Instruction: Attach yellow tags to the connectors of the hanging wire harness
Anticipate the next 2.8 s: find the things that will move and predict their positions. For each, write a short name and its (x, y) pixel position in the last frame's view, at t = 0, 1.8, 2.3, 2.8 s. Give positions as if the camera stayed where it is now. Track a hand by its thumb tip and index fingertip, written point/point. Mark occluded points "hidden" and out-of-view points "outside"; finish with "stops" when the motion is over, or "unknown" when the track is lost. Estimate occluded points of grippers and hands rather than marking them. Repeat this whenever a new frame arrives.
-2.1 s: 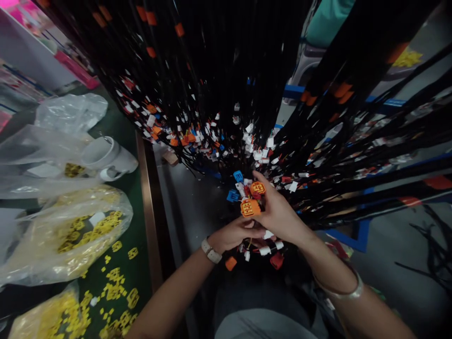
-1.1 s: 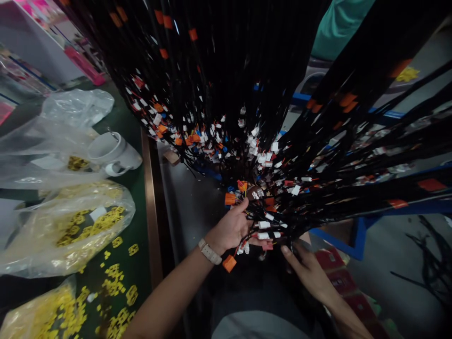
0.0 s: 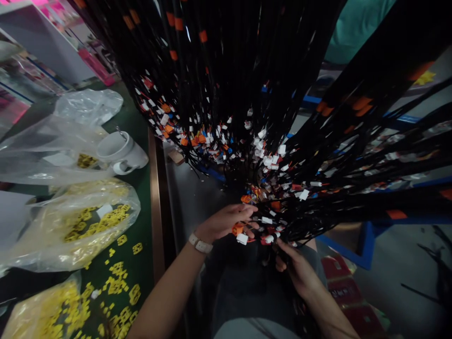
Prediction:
left hand: (253, 210)/(259, 211) (255, 229)/(254, 220) (258, 232)/(258, 224) (258, 233)/(257, 223)

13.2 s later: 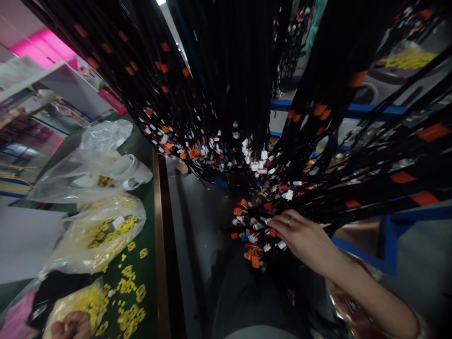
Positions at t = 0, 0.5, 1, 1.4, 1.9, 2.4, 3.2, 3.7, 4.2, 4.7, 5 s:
red connector: (273, 232) (273, 226) (279, 212) (273, 211) (275, 214) (277, 218) (278, 221) (279, 223) (280, 224) (280, 226) (283, 227)
small yellow tag: hidden hidden hidden (255, 212) (256, 214) (259, 218) (264, 223) (267, 221) (271, 224) hidden hidden
right hand: (278, 231)/(266, 225) (275, 227)/(272, 225) (280, 215)/(278, 211) (273, 215)/(273, 210) (275, 217)/(274, 211) (277, 222)/(274, 214) (279, 226)/(275, 218) (278, 227)/(275, 219) (279, 229)/(273, 220) stops

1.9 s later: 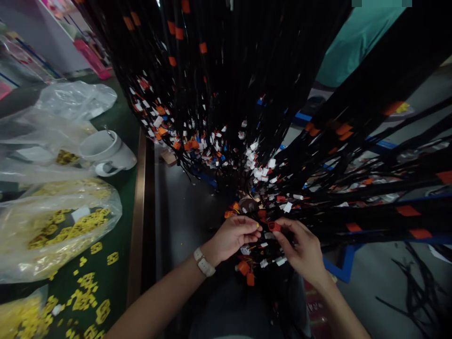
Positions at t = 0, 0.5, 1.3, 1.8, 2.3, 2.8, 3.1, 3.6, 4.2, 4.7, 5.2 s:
red connector: (274, 227) (276, 232) (277, 236) (277, 237) (278, 239) (278, 241) (282, 242) (282, 246) (281, 248) (281, 245) (308, 247)
small yellow tag: (259, 228) (262, 232) (268, 239) (271, 236) (274, 240) hidden hidden hidden (277, 248) (280, 245) (308, 247)
left hand: (260, 226)/(257, 227) (267, 235)/(264, 231) (270, 239)/(267, 234) (274, 239)/(271, 235) (273, 240)/(274, 239) (277, 243)/(272, 238) (280, 246)/(276, 250) (282, 252)/(278, 253) (281, 250)/(275, 251) (256, 223)/(261, 230) (250, 221)/(254, 220)
right hand: (277, 232)/(276, 225) (279, 238)/(276, 229) (280, 242)/(277, 233) (279, 244)/(277, 234) (280, 245)/(276, 236) (279, 246)/(275, 237) (282, 248)/(279, 239) (283, 252)/(279, 244) (282, 253)/(277, 245) (284, 249)/(280, 242) (306, 254)/(304, 242)

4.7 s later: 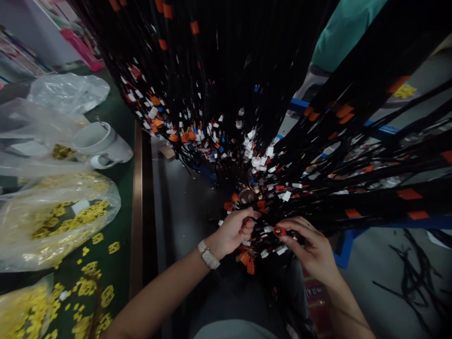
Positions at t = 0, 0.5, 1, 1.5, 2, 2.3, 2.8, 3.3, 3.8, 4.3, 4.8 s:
red connector: (279, 232) (304, 233) (283, 253) (278, 246) stops
orange connector: (244, 257) (244, 257) (244, 257) (242, 254) (256, 228) (259, 218) (255, 220) (255, 220) (256, 221) (257, 224) (259, 224)
small yellow tag: (278, 231) (305, 232) hidden hidden hidden hidden hidden hidden hidden hidden hidden
small yellow tag: hidden hidden hidden hidden (250, 206) (248, 208) (250, 212) (252, 217) (254, 220) (256, 224) (258, 224)
left hand: (254, 211)/(259, 217) (248, 209)/(252, 209) (252, 215)/(255, 214) (251, 210)/(253, 211) (251, 212)/(251, 208) (249, 210)/(248, 208) (251, 211)/(252, 209) (253, 216)/(253, 213) (253, 220)/(256, 219) (255, 224)/(253, 221) (260, 225)/(262, 225)
right hand: (282, 235)/(277, 228) (303, 239)/(301, 227) (283, 265)/(280, 258) (252, 265)/(240, 259) (258, 234)/(253, 222) (261, 227)/(257, 214) (259, 226)/(253, 216) (260, 227)/(253, 216) (259, 228)/(252, 217) (260, 229)/(252, 218) (263, 230)/(255, 218)

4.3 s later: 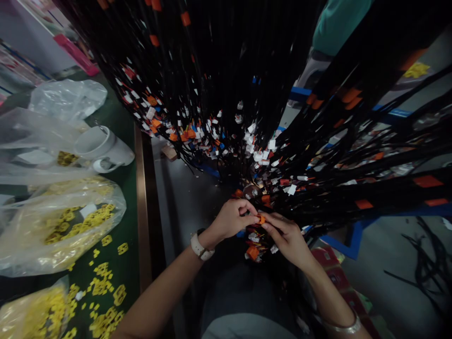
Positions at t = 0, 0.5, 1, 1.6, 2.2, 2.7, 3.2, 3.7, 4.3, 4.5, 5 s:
orange connector: (262, 219) (264, 220) (264, 222) (266, 223) (268, 221) (305, 240) (328, 292) (273, 268) stops
blue connector: (241, 234) (241, 234) hidden hidden hidden (243, 233) (243, 230) (256, 230) (259, 221) stops
small yellow tag: (261, 219) (263, 220) (263, 222) (265, 224) (267, 221) (308, 239) hidden hidden hidden hidden hidden
left hand: (260, 219)/(258, 217) (265, 221)/(267, 221) (265, 223)/(267, 224) (263, 226)/(266, 227) (264, 216)/(268, 218) (240, 241)/(238, 236) (238, 232)/(238, 233) (259, 229)/(253, 229) (251, 206)/(253, 204) (251, 204)/(252, 202) (254, 212)/(255, 210)
right hand: (265, 225)/(257, 214) (268, 225)/(260, 213) (269, 226)/(259, 215) (270, 228)/(261, 216) (271, 226)/(263, 216) (315, 246)/(296, 231) (329, 266)/(304, 280) (257, 239)/(257, 220) (258, 226)/(257, 214) stops

